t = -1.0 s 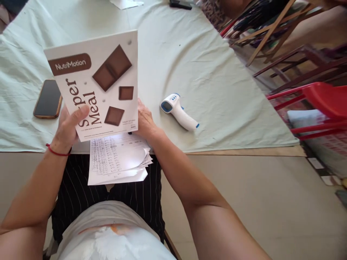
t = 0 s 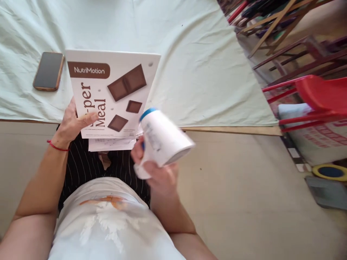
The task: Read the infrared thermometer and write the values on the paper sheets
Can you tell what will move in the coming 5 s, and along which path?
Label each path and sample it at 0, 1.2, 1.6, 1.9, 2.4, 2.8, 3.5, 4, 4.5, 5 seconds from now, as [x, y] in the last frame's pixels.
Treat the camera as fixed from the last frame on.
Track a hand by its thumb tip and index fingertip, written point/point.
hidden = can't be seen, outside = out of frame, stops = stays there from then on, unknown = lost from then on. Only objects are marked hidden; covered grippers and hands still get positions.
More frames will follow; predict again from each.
white NutriMotion meal box: [111, 94] [112, 94] [112, 93] [113, 92] [113, 93] [110, 94] [69, 32] [128, 53] stops
white and blue infrared thermometer: [160, 142] [122, 146] [123, 145] [123, 145] [139, 146] [177, 90] stops
black pen: hidden hidden hidden hidden hidden hidden [81, 96] [81, 96] [80, 88] [140, 111]
stack of handwritten paper sheets: [111, 144] [111, 144] [111, 144] [111, 144] [111, 144] [111, 144] [113, 114] [112, 117] stops
left hand: [100, 116]/[94, 97] [101, 117]/[95, 103] [102, 117]/[97, 100] [103, 119]/[99, 98] [101, 119]/[98, 97] [101, 114]/[95, 98] [74, 65]/[59, 48] [115, 75]/[109, 54] [84, 105]/[81, 95] [123, 125]/[122, 109]
right hand: [133, 159]/[131, 145] [101, 156]/[110, 158] [102, 158]/[109, 158] [102, 156]/[109, 158] [118, 154]/[126, 150] [168, 96]/[175, 91] [123, 123]/[120, 113] [122, 124]/[121, 114] [122, 115]/[114, 101] [133, 100]/[131, 100]

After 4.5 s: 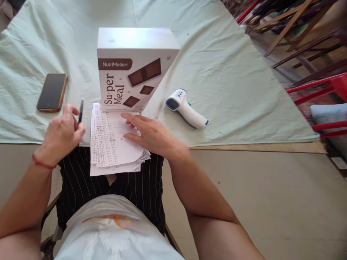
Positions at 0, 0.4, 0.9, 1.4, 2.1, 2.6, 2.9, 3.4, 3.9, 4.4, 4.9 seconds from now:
white NutriMotion meal box: [131, 76] [131, 76] [124, 72] [120, 70] stops
black pen: [81, 113] [146, 136] [156, 95] [152, 102] [146, 113] [143, 114] [142, 115] [143, 114] stops
stack of handwritten paper sheets: [117, 141] [117, 141] [121, 141] [123, 138] [122, 145] stops
left hand: [86, 127]/[83, 117] [127, 146]/[126, 129] [129, 159]/[131, 130] [129, 156]/[136, 136] [135, 147]/[128, 127] stops
right hand: [126, 135]/[118, 120] [137, 121]/[136, 120] [127, 97]/[140, 81] unknown

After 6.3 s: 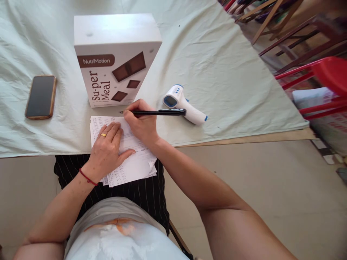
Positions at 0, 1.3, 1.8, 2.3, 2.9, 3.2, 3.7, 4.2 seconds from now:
white NutriMotion meal box: [114, 71] [114, 71] [112, 64] [115, 71] [119, 76] [118, 79] [118, 79] [112, 86]
black pen: [155, 113] [129, 116] [134, 116] [141, 112] stops
left hand: [136, 151]/[126, 130] [106, 100]/[85, 80] [97, 93]/[90, 83] [106, 112]/[96, 101] [111, 114]/[101, 98] [112, 118]/[101, 95] [106, 112]/[102, 99] [101, 119]/[97, 104]
right hand: [125, 112]/[127, 115] [129, 130]/[122, 123] [129, 130]/[125, 121] [126, 128]/[127, 117] [124, 129]/[124, 121] [123, 127]/[125, 121] [124, 128]/[125, 121] [133, 128]/[134, 122]

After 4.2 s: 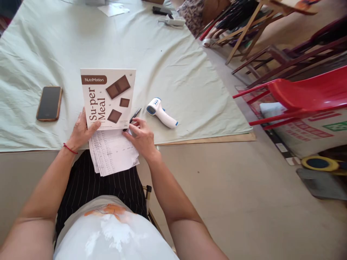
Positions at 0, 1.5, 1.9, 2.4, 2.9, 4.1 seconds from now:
white and blue infrared thermometer: [160, 113] hidden hidden hidden [144, 127] [167, 122]

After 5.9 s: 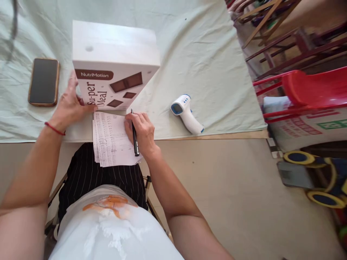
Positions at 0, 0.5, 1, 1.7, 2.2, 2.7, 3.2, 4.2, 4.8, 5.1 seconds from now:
black pen: [134, 135] [139, 119] [146, 123] [155, 99] [145, 98] [151, 99] [143, 103] stops
right hand: [127, 122]/[123, 122] [130, 107]/[128, 109] [133, 107]/[125, 103] [125, 97]/[126, 100] [123, 105]/[122, 104] [128, 101]/[130, 103] [123, 105]/[125, 106] stops

